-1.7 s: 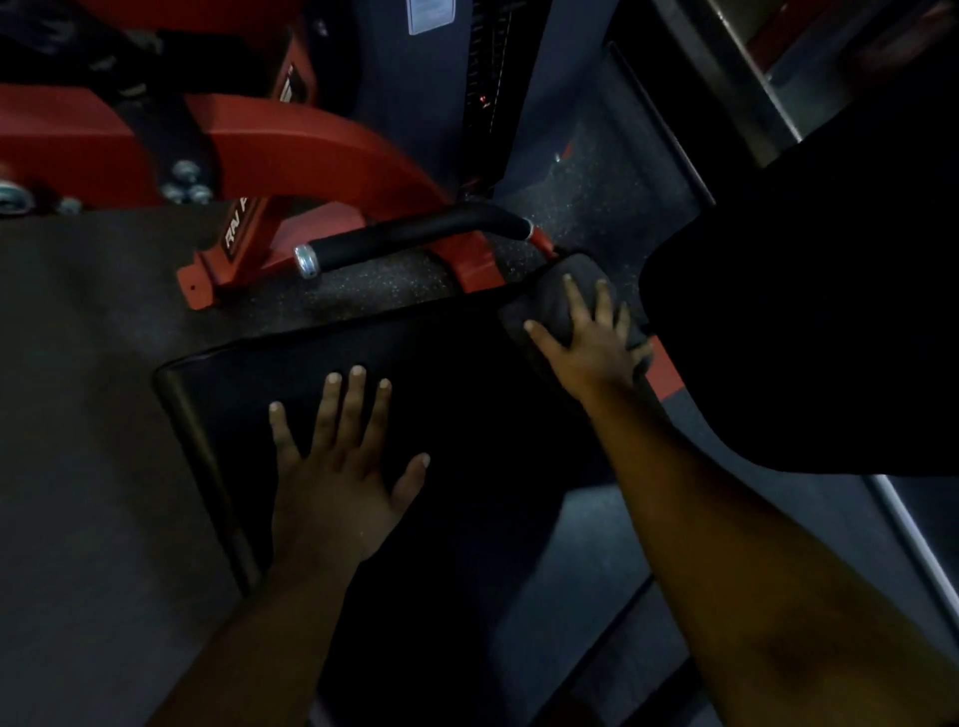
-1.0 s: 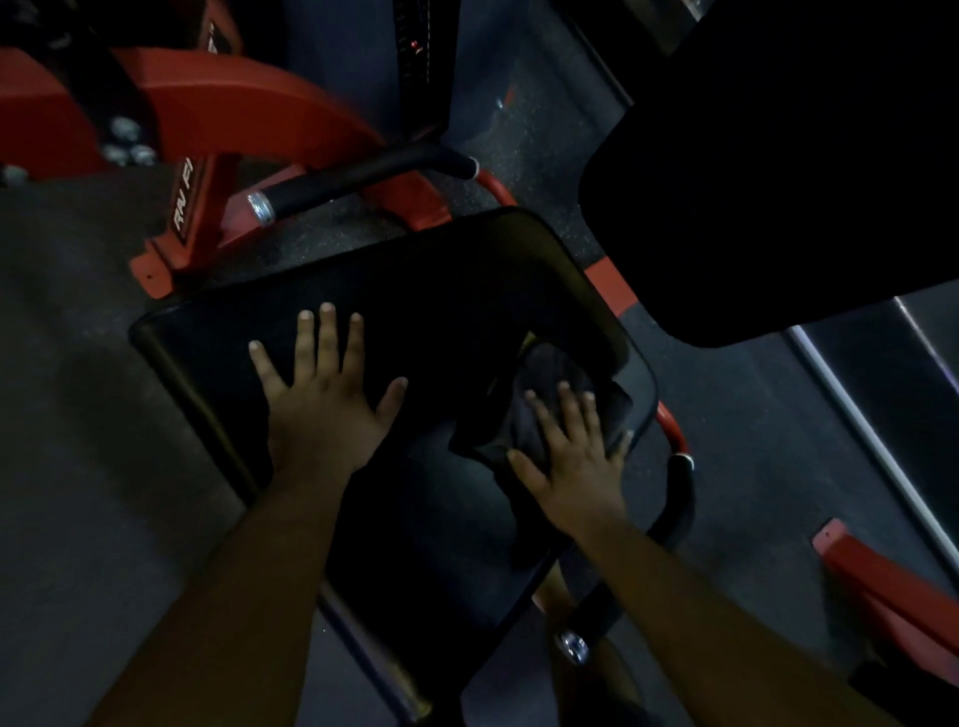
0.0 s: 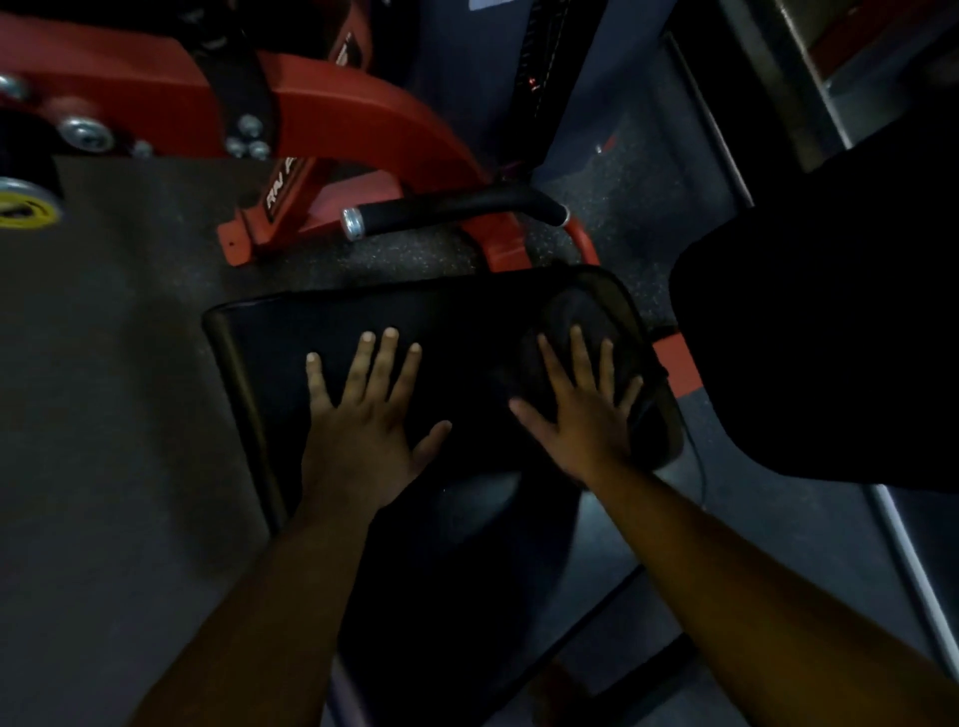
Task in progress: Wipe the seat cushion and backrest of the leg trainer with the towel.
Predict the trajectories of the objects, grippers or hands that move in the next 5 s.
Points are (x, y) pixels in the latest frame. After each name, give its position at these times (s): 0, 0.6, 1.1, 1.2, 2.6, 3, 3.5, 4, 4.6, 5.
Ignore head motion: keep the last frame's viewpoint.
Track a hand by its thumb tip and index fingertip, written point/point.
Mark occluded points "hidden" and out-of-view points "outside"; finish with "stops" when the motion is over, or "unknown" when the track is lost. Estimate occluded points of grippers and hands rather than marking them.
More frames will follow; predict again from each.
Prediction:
gray and green towel: (587, 367) (592, 390) (582, 326) (579, 326) (494, 377) (309, 362) (312, 513) (502, 566) (584, 531) (566, 489)
left hand: (445, 417)/(407, 343) (444, 416)/(398, 338) (404, 414)/(345, 363) (396, 460)/(325, 419) (401, 548)/(304, 526) (377, 625)/(290, 613) outside/(329, 706) outside outside/(371, 670) (457, 570)/(400, 511)
right hand: (518, 407)/(550, 349) (535, 390)/(572, 328) (531, 355)/(551, 296) (525, 345)/(553, 296) (462, 429)/(490, 372) (294, 423)/(294, 336) (308, 564)/(258, 492) (505, 619)/(484, 533) (586, 578)/(596, 495) (563, 495)/(575, 441)

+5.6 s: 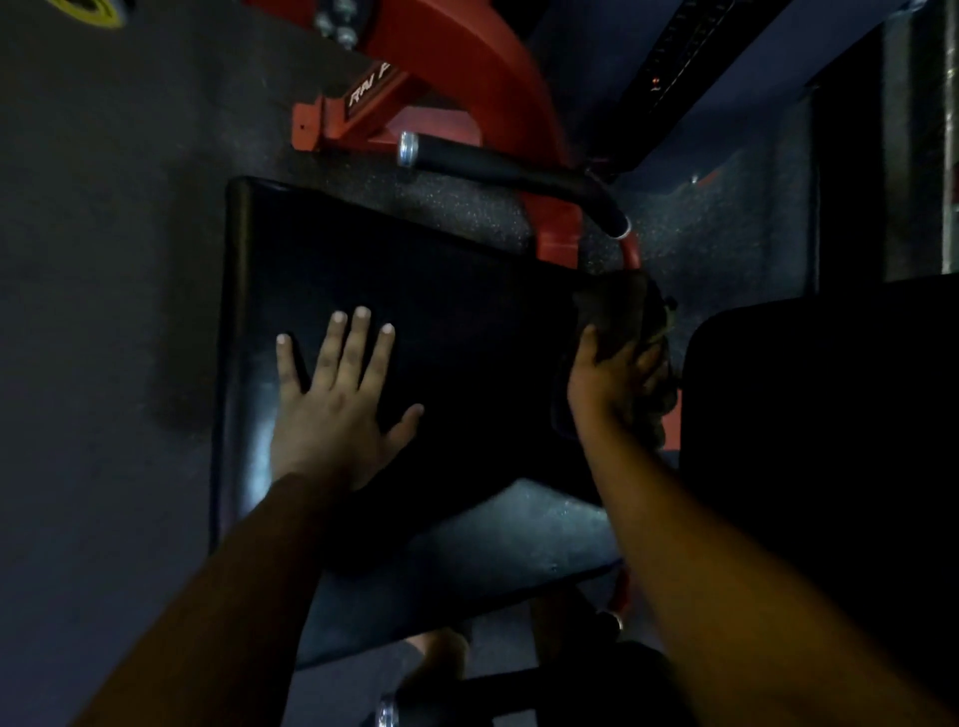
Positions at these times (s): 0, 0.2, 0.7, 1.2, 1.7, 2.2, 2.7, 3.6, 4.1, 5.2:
gray and green towel: (620, 345) (573, 283) (578, 519) (623, 621) hidden hidden hidden outside outside (754, 470)
left hand: (415, 401)/(376, 323) (415, 401)/(377, 323) (423, 417)/(395, 335) (488, 606)/(468, 446) outside/(804, 662) outside outside outside/(881, 488) (899, 635)/(806, 476) (631, 612)/(611, 516)
right hand: (585, 333)/(627, 331) (521, 296)/(558, 284) (534, 532)/(574, 521) (639, 653)/(675, 600) unknown

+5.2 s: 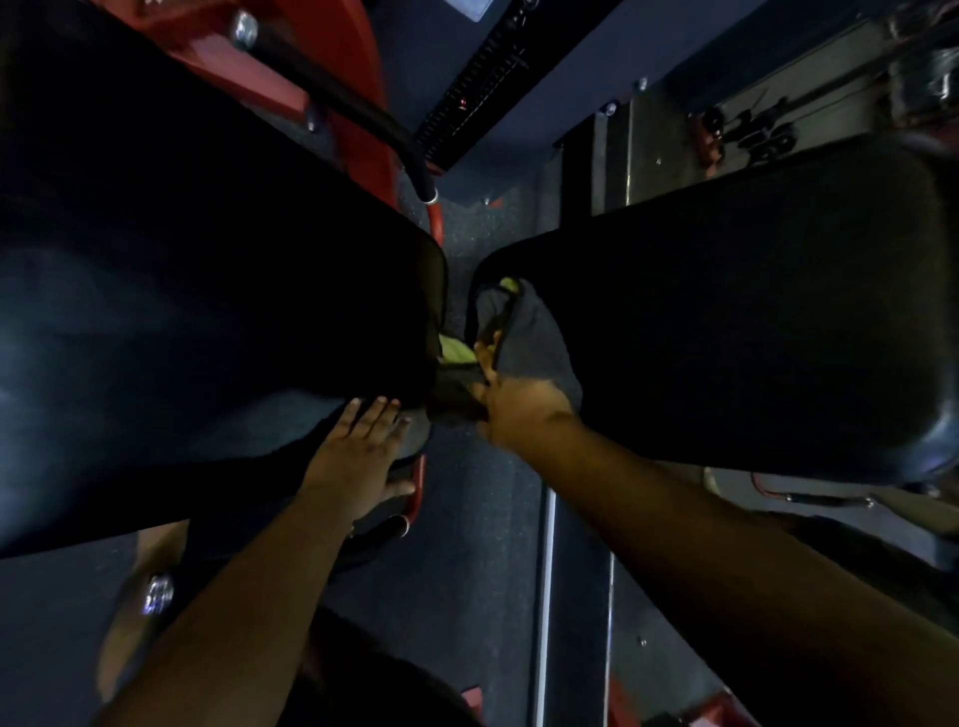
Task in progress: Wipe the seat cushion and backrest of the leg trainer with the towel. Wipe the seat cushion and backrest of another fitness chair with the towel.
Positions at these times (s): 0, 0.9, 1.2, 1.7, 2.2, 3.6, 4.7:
gray and green towel: (509, 348) (616, 439) (439, 492) hidden hidden hidden hidden
left hand: (418, 481)/(408, 408) (448, 543)/(444, 394) (288, 683)/(169, 473) unknown
right hand: (489, 421)/(477, 382) (611, 475)/(612, 393) (460, 519)/(469, 420) unknown

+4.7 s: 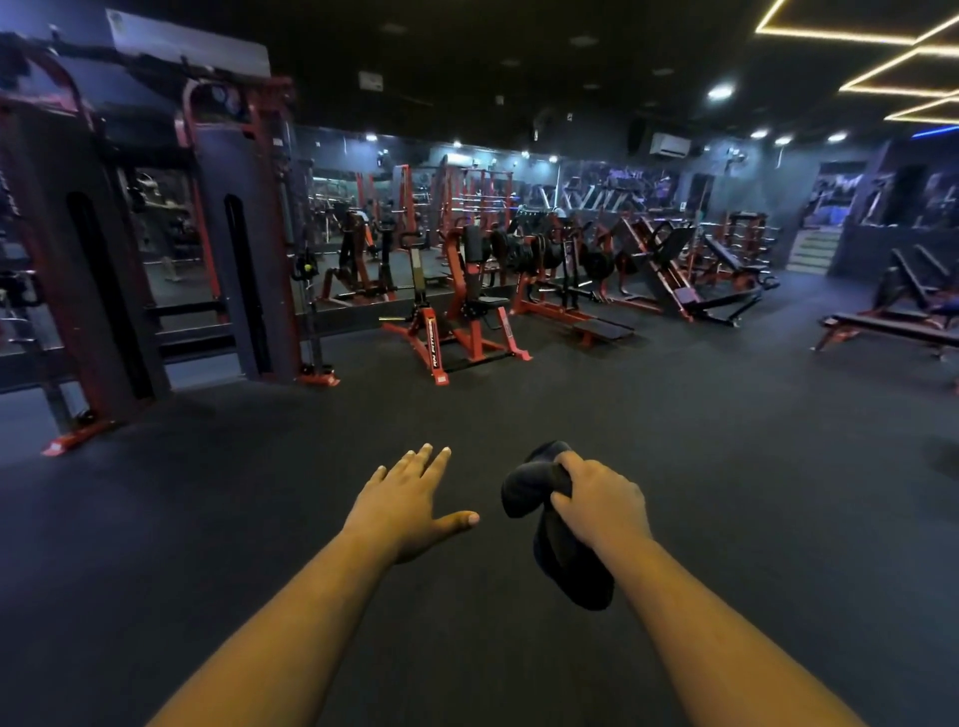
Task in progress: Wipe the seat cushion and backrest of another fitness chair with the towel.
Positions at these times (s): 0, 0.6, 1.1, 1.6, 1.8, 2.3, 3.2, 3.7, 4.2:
gray and green towel: (554, 517) (559, 373) (568, 343) (544, 314) (539, 304) (534, 292) (515, 277) (513, 270) (508, 272)
left hand: (477, 513)/(445, 440) (516, 361)/(501, 329) (534, 324)/(519, 305) (521, 300)/(510, 287) (518, 293)/(508, 280) (515, 282)/(504, 274) (511, 273)/(510, 274) (506, 259)/(505, 260) (495, 261)/(494, 263)
right hand: (552, 485)/(558, 467) (560, 355)/(563, 345) (569, 323)/(568, 312) (548, 300)/(549, 293) (542, 292)/(542, 285) (532, 284)/(531, 276) (519, 269)/(517, 267) (521, 265)/(523, 268) (515, 272)/(512, 269)

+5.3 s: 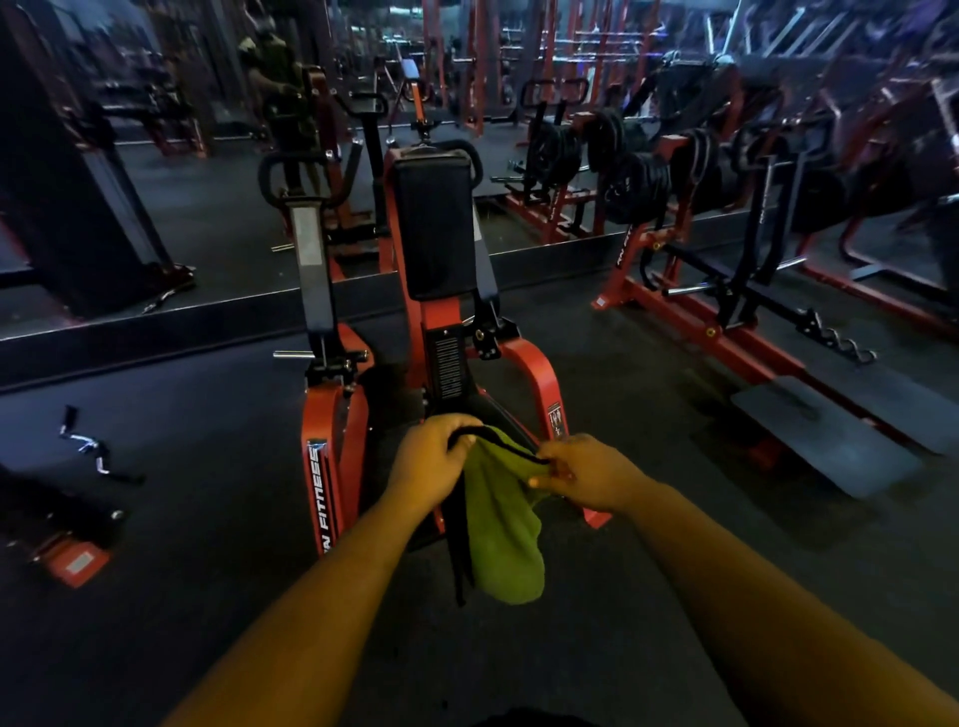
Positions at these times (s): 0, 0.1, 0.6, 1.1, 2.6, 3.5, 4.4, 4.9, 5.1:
gray and green towel: (498, 510) (493, 518) (517, 464) (511, 445) (550, 491) (514, 443) (497, 421) (462, 407) (496, 428)
left hand: (467, 438)/(478, 423) (469, 434)/(480, 420) (460, 415)/(463, 405) (477, 388)/(474, 383) (508, 469)/(489, 467) (472, 454)/(448, 446) stops
right hand: (535, 487)/(540, 474) (552, 495)/(550, 472) (570, 428)/(578, 417) (546, 408)/(541, 400) (573, 463)/(579, 459) (506, 459)/(510, 439) (480, 430)/(482, 408) (456, 429)/(443, 412) (491, 445)/(483, 426)

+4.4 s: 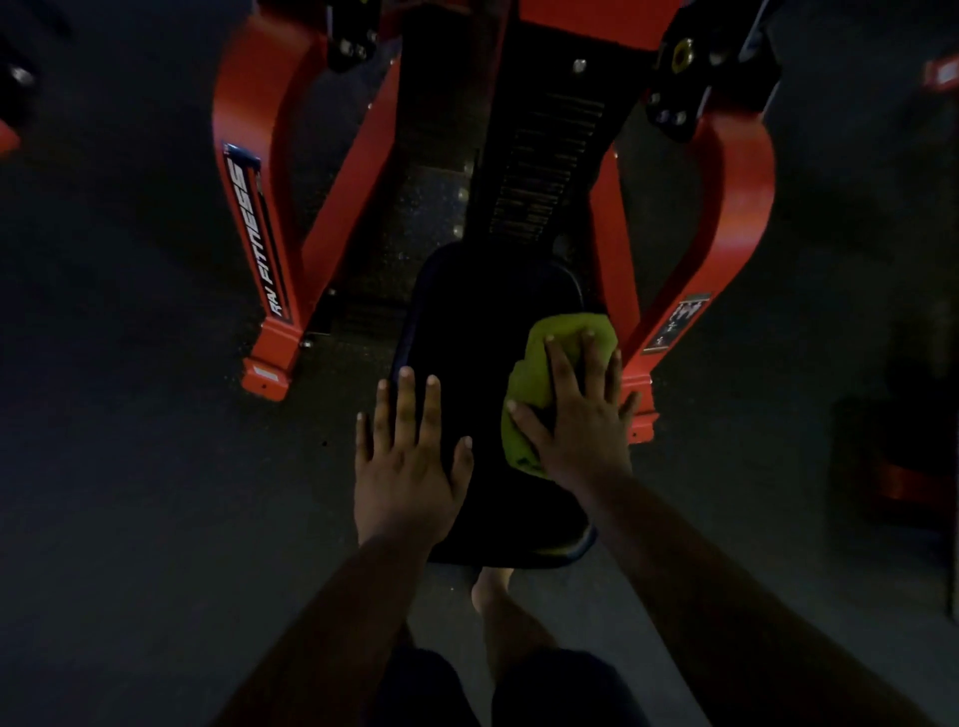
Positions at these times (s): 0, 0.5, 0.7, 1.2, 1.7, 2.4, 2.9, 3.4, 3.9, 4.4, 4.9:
gray and green towel: (557, 390) (507, 305) (544, 407) (535, 379) (536, 384) (478, 426) (522, 508) (545, 327) (480, 483) (556, 626) outside
left hand: (458, 438)/(422, 382) (456, 437)/(411, 382) (457, 437)/(414, 382) (455, 438)/(414, 383) (440, 467)/(399, 415) (404, 535)/(372, 472) (406, 531)/(373, 463) (423, 529)/(375, 471) (387, 587)/(353, 522) (438, 691)/(383, 565) outside/(354, 638)
right hand: (509, 392)/(550, 329) (461, 354)/(459, 288) (508, 444)/(523, 379) (502, 413)/(528, 349) (493, 406)/(521, 345) (414, 472)/(419, 403) (454, 540)/(478, 461) (482, 331)/(515, 275) (401, 542)/(396, 465) (551, 633)/(538, 568) outside/(790, 634)

